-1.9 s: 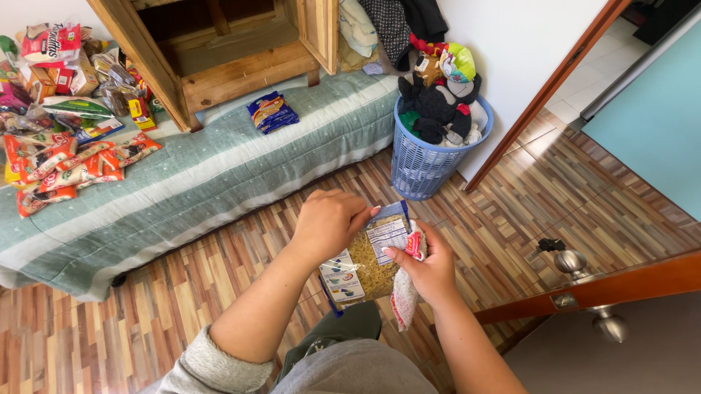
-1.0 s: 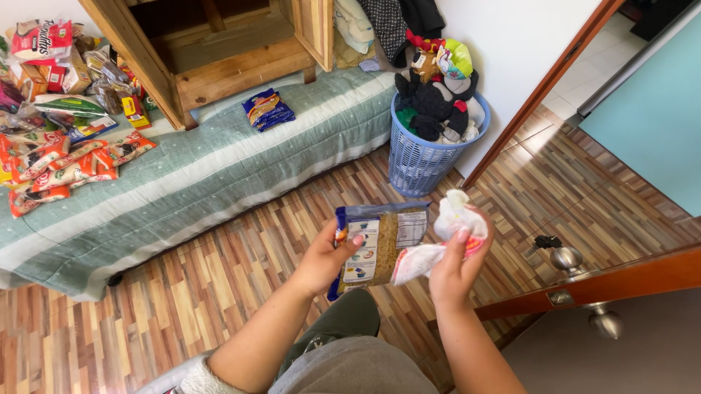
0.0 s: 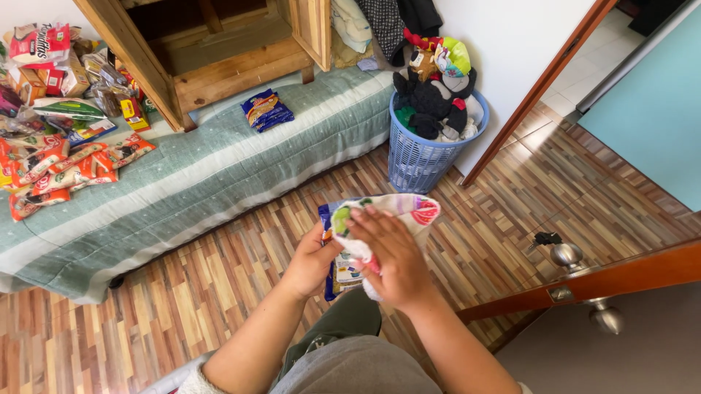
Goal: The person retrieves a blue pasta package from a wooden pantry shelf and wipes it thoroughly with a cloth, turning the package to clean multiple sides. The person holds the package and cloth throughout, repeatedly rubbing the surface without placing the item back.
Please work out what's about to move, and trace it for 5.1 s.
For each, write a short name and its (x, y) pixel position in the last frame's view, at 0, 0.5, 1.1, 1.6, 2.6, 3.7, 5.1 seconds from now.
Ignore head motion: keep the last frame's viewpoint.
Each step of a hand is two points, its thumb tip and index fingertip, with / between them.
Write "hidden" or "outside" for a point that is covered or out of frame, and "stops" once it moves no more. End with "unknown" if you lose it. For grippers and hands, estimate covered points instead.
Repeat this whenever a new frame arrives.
blue San Remo pasta bag: (370, 246) (367, 242) (372, 241) (368, 235) (358, 228) (365, 232) (397, 198)
white cloth with fruit print: (383, 227) (393, 231) (394, 221) (389, 219) (395, 272) (375, 227) (416, 249)
left hand: (349, 239)/(355, 221) (346, 232)/(350, 213) (354, 229)/(360, 214) (333, 219)/(347, 213) (312, 210)/(325, 194) (334, 231)/(350, 215) (346, 226)/(332, 193)
right hand: (354, 261)/(347, 224) (384, 228)/(396, 191) (352, 247)/(358, 198) (333, 256)/(352, 199) (402, 227)/(398, 238) (348, 244)/(349, 205) (401, 234)/(427, 208)

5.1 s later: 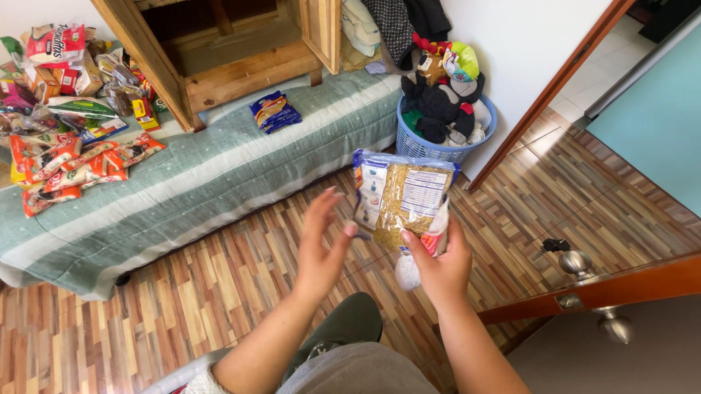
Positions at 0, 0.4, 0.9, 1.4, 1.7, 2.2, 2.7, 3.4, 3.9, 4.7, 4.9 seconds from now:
blue San Remo pasta bag: (403, 199) (356, 207) (354, 225) (369, 221) (349, 226) (366, 232) (361, 237) (367, 228) (356, 225) (362, 226) (363, 228)
white cloth with fruit print: (422, 250) (359, 255) (460, 228) (368, 257) (386, 241) (371, 251) (388, 250) (370, 243) stops
left hand: (352, 226)/(339, 193) (311, 223)/(369, 226) (309, 224)/(350, 219) (304, 224)/(365, 226) (306, 225)/(348, 217) (310, 231)/(357, 229) (313, 230)/(369, 230) (305, 219)/(366, 227) (289, 216)/(359, 225) (297, 214)/(361, 213) (298, 213)/(354, 236)
right hand: (406, 234)/(433, 209) (341, 289)/(345, 253) (515, 237)/(500, 204) (312, 305)/(311, 254) (367, 260)/(378, 217) (312, 309)/(315, 250) (384, 233)/(403, 194) (333, 290)/(323, 253) (340, 289)/(321, 268) (343, 272)/(328, 245) (337, 285)/(319, 254)

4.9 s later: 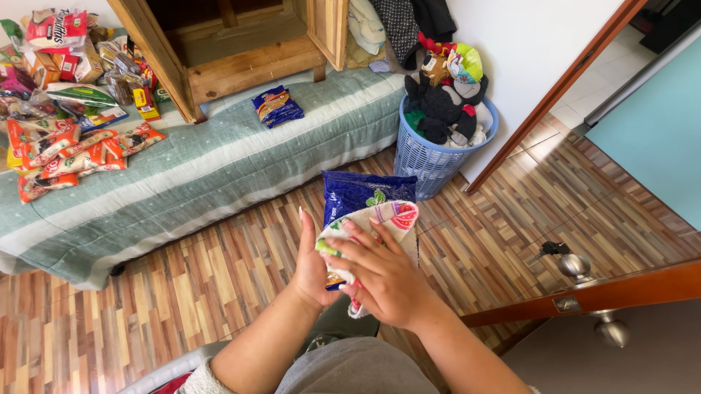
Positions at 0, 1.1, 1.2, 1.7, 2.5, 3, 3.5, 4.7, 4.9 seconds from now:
blue San Remo pasta bag: (368, 228) (360, 235) (365, 233) (362, 232) (369, 252) (364, 253) (362, 267) (361, 285) (358, 283)
white cloth with fruit print: (372, 241) (384, 257) (388, 244) (399, 267) (411, 281) (441, 252) (412, 272) (401, 280) (405, 271)
left hand: (303, 212)/(359, 236) (319, 226)/(361, 224) (322, 228)/(363, 226) (327, 236)/(357, 233) (332, 242)/(357, 247) (334, 239)/(358, 248) (347, 262)/(363, 256) (366, 273)/(382, 261) (360, 275)/(376, 262)
right hand: (342, 286)/(324, 254) (383, 230)/(405, 193) (364, 244)/(374, 200) (408, 214)/(424, 179) (410, 228)/(418, 214) (480, 207)/(472, 218) (406, 240)/(410, 232) (389, 216)/(400, 231) (416, 201)/(414, 220)

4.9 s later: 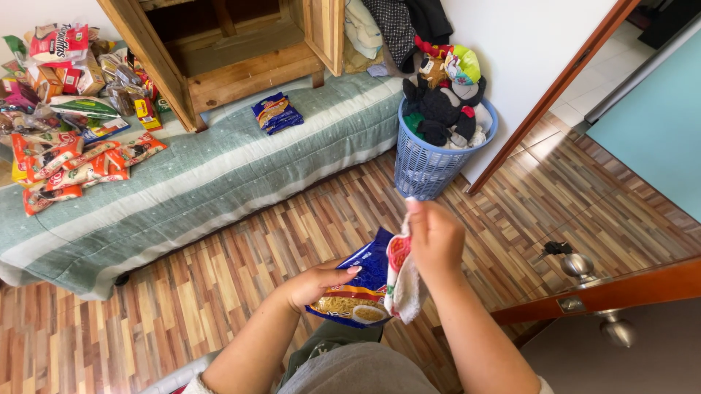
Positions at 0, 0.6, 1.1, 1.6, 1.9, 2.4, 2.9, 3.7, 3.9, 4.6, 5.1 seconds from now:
blue San Remo pasta bag: (357, 285) (356, 289) (359, 280) (360, 259) (357, 242) (372, 243) (372, 255) (358, 235) (355, 235) (408, 209) (354, 203)
white cloth with fruit print: (403, 271) (382, 271) (397, 276) (427, 254) (428, 252) (346, 269) (411, 264) (401, 261) (416, 265) (428, 267) (348, 265)
left hand: (358, 276)/(374, 263) (363, 270)/(378, 260) (363, 267)/(379, 262) (333, 250)/(348, 248) (333, 237)/(350, 236) (333, 236)/(369, 245) (345, 246)/(380, 254) (317, 229)/(353, 229) (313, 229)/(347, 228) (340, 228)/(330, 202) (331, 233)/(359, 221)
right hand: (412, 201)/(411, 221) (375, 234)/(379, 229) (397, 235)/(403, 240) (426, 231)/(435, 237) (458, 238)/(447, 238) (346, 269)/(344, 257) (435, 210)/(443, 218) (412, 235)/(412, 213) (426, 236)/(415, 230) (409, 240)/(430, 219) (348, 280)/(345, 263)

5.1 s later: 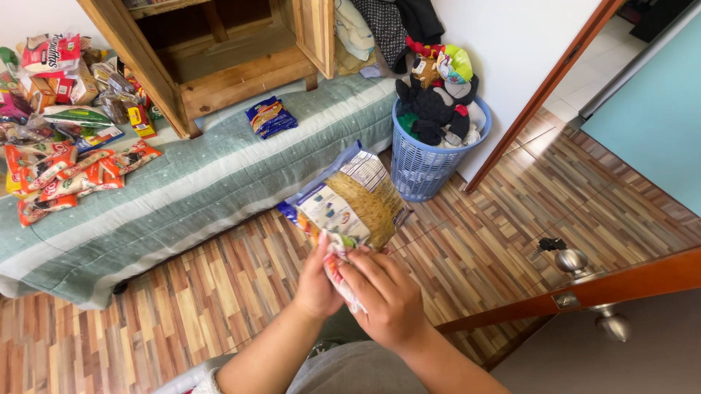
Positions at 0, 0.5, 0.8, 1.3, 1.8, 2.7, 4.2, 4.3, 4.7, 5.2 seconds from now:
blue San Remo pasta bag: (348, 205) (368, 238) (373, 234) (357, 234) (363, 230) (350, 225) (328, 206) (333, 210) (331, 210) (339, 212)
white cloth with fruit print: (343, 266) (412, 229) (361, 241) (396, 237) (348, 250) (367, 262) (380, 251) (362, 264) (375, 253) (335, 274)
left hand: (326, 234)/(353, 222) (325, 242)/(359, 233) (314, 232)/(368, 226) (305, 218)/(360, 225) (307, 224)/(353, 224) (300, 220)/(348, 225) (269, 208)/(312, 196) (273, 206)/(316, 196) (272, 206)/(314, 197) (278, 216)/(330, 200)
right hand: (343, 281)/(340, 263) (422, 229)/(437, 190) (338, 269)/(333, 231) (402, 234)/(396, 205) (337, 283)/(325, 259) (350, 282)/(344, 276) (376, 260)/(367, 250) (357, 273)/(349, 266) (374, 263)/(365, 255) (331, 296)/(322, 285)

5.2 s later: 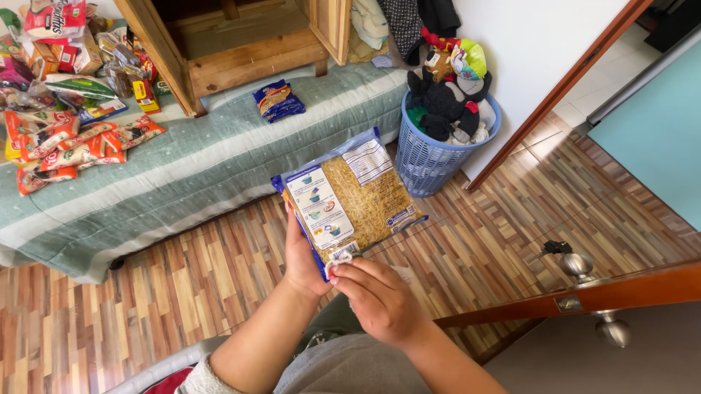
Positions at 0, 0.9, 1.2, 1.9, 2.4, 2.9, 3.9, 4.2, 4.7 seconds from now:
blue San Remo pasta bag: (350, 202) (344, 200) (348, 200) (371, 213) (387, 234) (389, 241) (385, 232) (389, 236) (375, 224)
white cloth with fruit print: (347, 265) (388, 248) (400, 241) (364, 241) (376, 236) (372, 234) (387, 242) (377, 244) (404, 238)
left hand: (289, 203)/(342, 190) (285, 203)/(329, 184) (286, 193)/(333, 185) (319, 211)/(367, 213) (336, 223)/(375, 226) (355, 231)/(381, 241) (348, 220)/(387, 227) (351, 226)/(385, 231) (337, 212)/(381, 217)
right hand: (342, 287)/(334, 276) (381, 256)/(382, 250) (399, 251)/(395, 245) (353, 263)/(340, 254) (362, 258)/(351, 237) (358, 245)/(342, 224) (388, 240)/(376, 214) (371, 245)/(357, 221) (409, 234)/(415, 196)

